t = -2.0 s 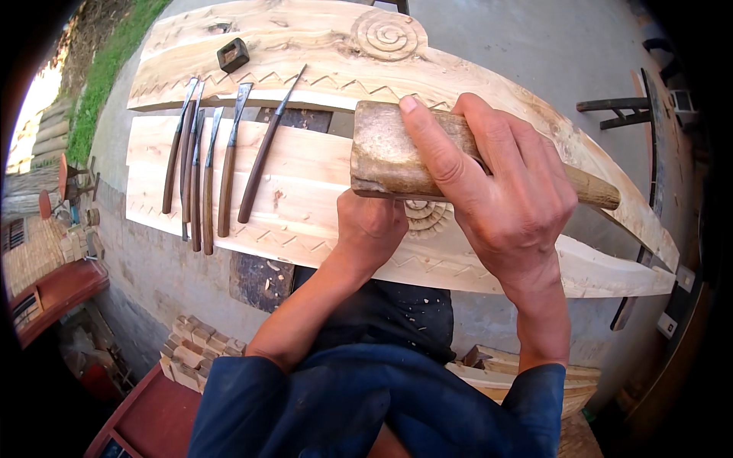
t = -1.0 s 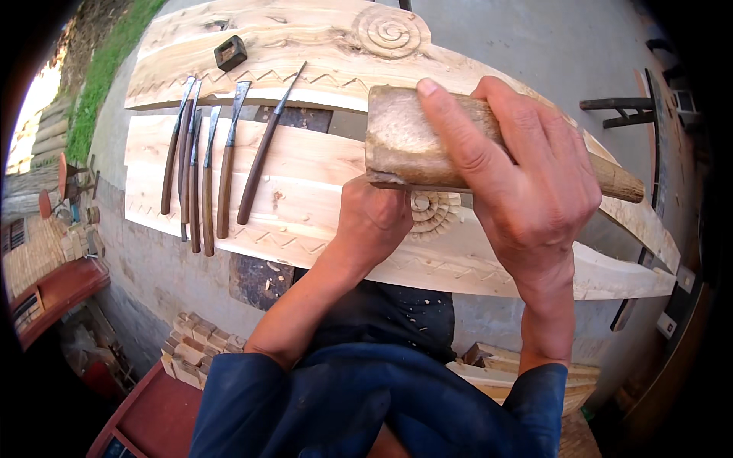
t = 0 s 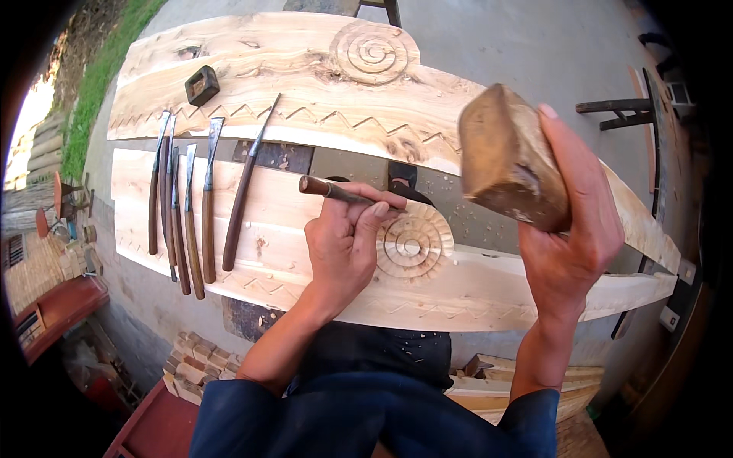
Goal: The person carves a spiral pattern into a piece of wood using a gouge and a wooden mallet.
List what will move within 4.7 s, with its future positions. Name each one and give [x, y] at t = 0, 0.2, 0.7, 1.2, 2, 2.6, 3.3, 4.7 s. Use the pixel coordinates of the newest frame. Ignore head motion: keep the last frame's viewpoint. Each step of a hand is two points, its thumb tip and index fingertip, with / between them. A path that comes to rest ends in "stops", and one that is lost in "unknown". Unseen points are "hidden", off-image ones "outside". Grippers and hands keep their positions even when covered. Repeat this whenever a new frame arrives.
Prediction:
wooden mallet: [518, 164] [532, 168] [515, 166] [479, 169] [456, 201] [463, 194] [476, 192] [461, 198]
narrow gouge with dark wooden handle: [347, 195] [350, 202] [356, 210] [377, 225] hidden hidden hidden hidden
left hand: [380, 203]/[375, 192] [378, 210]/[377, 199] [384, 213]/[382, 202] [391, 219]/[400, 213] [390, 224]/[390, 201] [387, 212]/[389, 216] [388, 216]/[393, 218] [389, 211]/[389, 206]
right hand: [523, 181]/[537, 120] [522, 182]/[556, 124] [509, 184]/[540, 123] [513, 184]/[517, 119] [456, 218]/[426, 157] [488, 193]/[492, 129] [493, 186]/[470, 131] [490, 184]/[487, 137]

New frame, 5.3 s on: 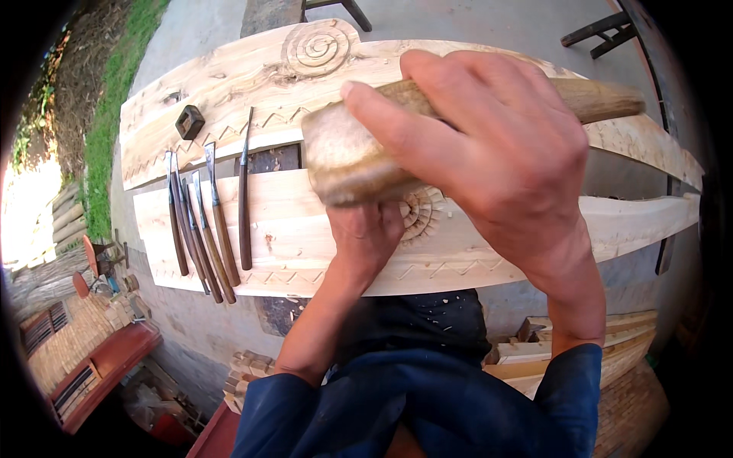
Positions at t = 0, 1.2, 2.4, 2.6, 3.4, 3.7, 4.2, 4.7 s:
wooden mallet: [412, 135] [411, 129] [576, 218] [571, 209] [522, 197] [538, 166] [495, 196] [509, 185]
narrow gouge with dark wooden handle: hidden hidden [328, 163] [348, 165] [415, 170] [427, 177] [393, 167] [357, 158]
left hand: [377, 185]/[381, 189] [386, 177]/[393, 168] [362, 165]/[351, 153] [383, 176]/[381, 165] [421, 189]/[427, 183] [425, 193]/[435, 183] [415, 194]/[419, 184] [386, 171]/[383, 163]
right hand: [424, 129]/[370, 72] [442, 128]/[401, 68] [559, 221]/[582, 206] [554, 209]/[574, 194] [519, 219]/[550, 160] [527, 188]/[570, 131] [525, 197]/[520, 152] [520, 198]/[542, 149]

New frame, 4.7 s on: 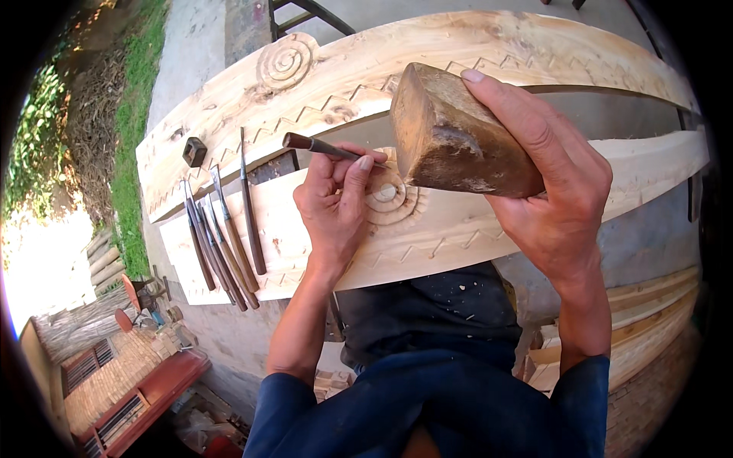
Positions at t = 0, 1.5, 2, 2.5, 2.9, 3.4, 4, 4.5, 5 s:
wooden mallet: [470, 135] [371, 113] [383, 110] [376, 116] [380, 116] [389, 108] [381, 94] [406, 66] [415, 118]
narrow gouge with dark wooden handle: [332, 151] hidden hidden hidden hidden hidden hidden [369, 148] hidden
left hand: [361, 157]/[358, 150] [371, 174]/[372, 163] [374, 167]/[376, 172] [369, 173]/[370, 172] [376, 170]/[376, 161] [381, 166]/[381, 158] [375, 166]/[375, 161] [385, 167]/[385, 165] [392, 168]/[386, 168]
right hand: [496, 149]/[482, 82] [407, 123]/[347, 78] [409, 111]/[346, 65] [388, 105]/[330, 60] [406, 105]/[345, 63] [405, 97]/[354, 59] [411, 92]/[350, 51] [413, 113]/[372, 35] [427, 104]/[373, 57]

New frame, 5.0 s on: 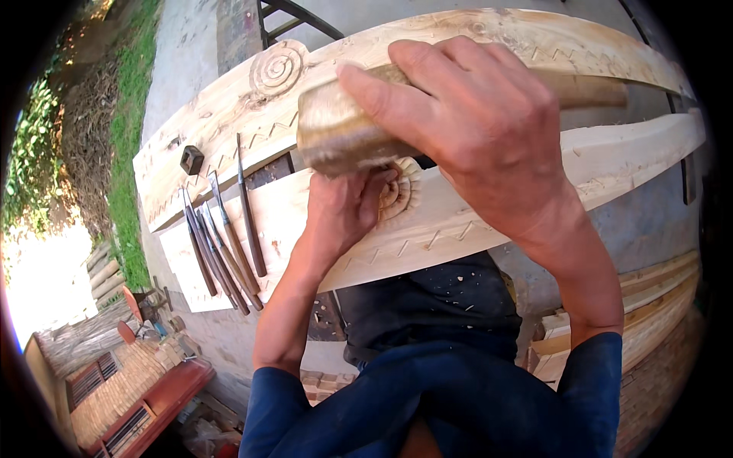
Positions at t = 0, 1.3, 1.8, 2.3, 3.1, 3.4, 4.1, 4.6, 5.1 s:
wooden mallet: [401, 114] [524, 156] [525, 157] [521, 151] [358, 110] [305, 112] [339, 118] [324, 128] [357, 123]
narrow gouge with dark wooden handle: hidden [296, 180] [318, 192] [321, 185] hidden hidden hidden hidden hidden
left hand: [384, 166]/[378, 166] [327, 175]/[315, 166] [349, 179]/[343, 171] [350, 178]/[345, 168] [357, 185]/[356, 182] [352, 185]/[348, 188] [363, 185]/[356, 180] [359, 184]/[356, 181] [369, 189]/[362, 163]
right hand: [413, 101]/[359, 60] [531, 155]/[543, 123] [531, 155]/[545, 124] [534, 161]/[532, 115] [385, 112]/[320, 71] [343, 91]/[268, 47] [365, 116]/[308, 81] [365, 110]/[305, 64] [391, 116]/[325, 82]

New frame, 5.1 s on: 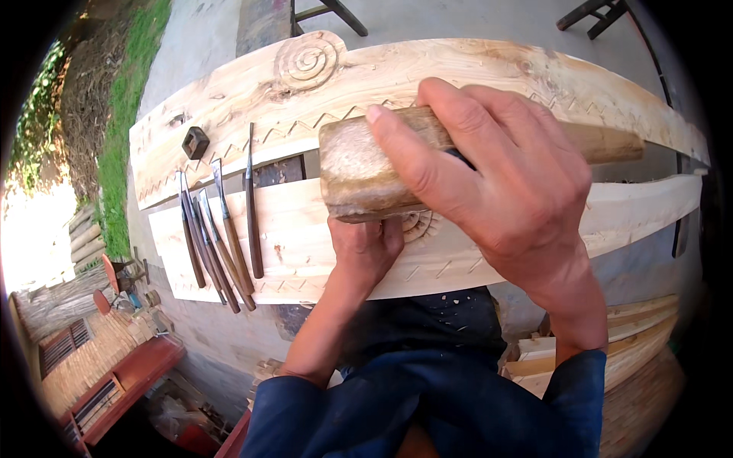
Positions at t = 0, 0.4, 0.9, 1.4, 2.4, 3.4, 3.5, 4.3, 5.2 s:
wooden mallet: [418, 160] [559, 209] [533, 225] [531, 225] [470, 225] [478, 167] [475, 166] [419, 202] [442, 201]
narrow gouge with dark wooden handle: hidden [286, 214] [319, 191] [343, 185] [369, 172] [351, 205] [353, 204] hidden hidden
left hand: [387, 208]/[388, 183] [312, 207]/[306, 201] [350, 193]/[344, 185] [370, 196]/[361, 190] [381, 193]/[369, 190] [384, 213]/[373, 204] [385, 211]/[374, 202] [395, 213]/[382, 210] [386, 196]/[374, 185]
right hand: [448, 156]/[400, 109] [548, 215]/[571, 180] [524, 238]/[557, 201] [522, 234]/[553, 198] [531, 147]/[435, 155] [481, 183]/[490, 107] [480, 186]/[490, 109] [447, 207]/[411, 170] [487, 193]/[439, 146]

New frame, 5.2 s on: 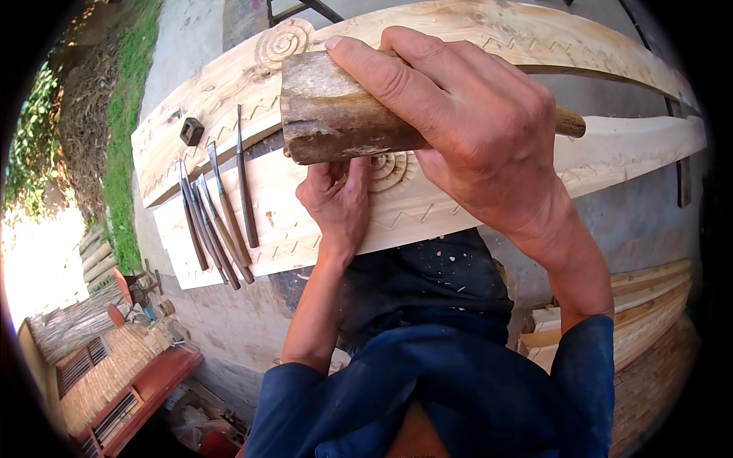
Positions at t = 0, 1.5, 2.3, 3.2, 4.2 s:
wooden mallet: [378, 109] [394, 101] [574, 128] stops
narrow gouge with dark wooden handle: hidden hidden [309, 187] [285, 206] [252, 233]
left hand: [360, 148]/[348, 140] [374, 153]/[363, 142] [335, 183]/[329, 175] [303, 199]/[310, 189] [273, 210]/[270, 202]
right hand: [429, 105]/[350, 54] [420, 92]/[357, 56] [561, 133]/[578, 95] [563, 132]/[580, 95] [578, 132]/[587, 99]

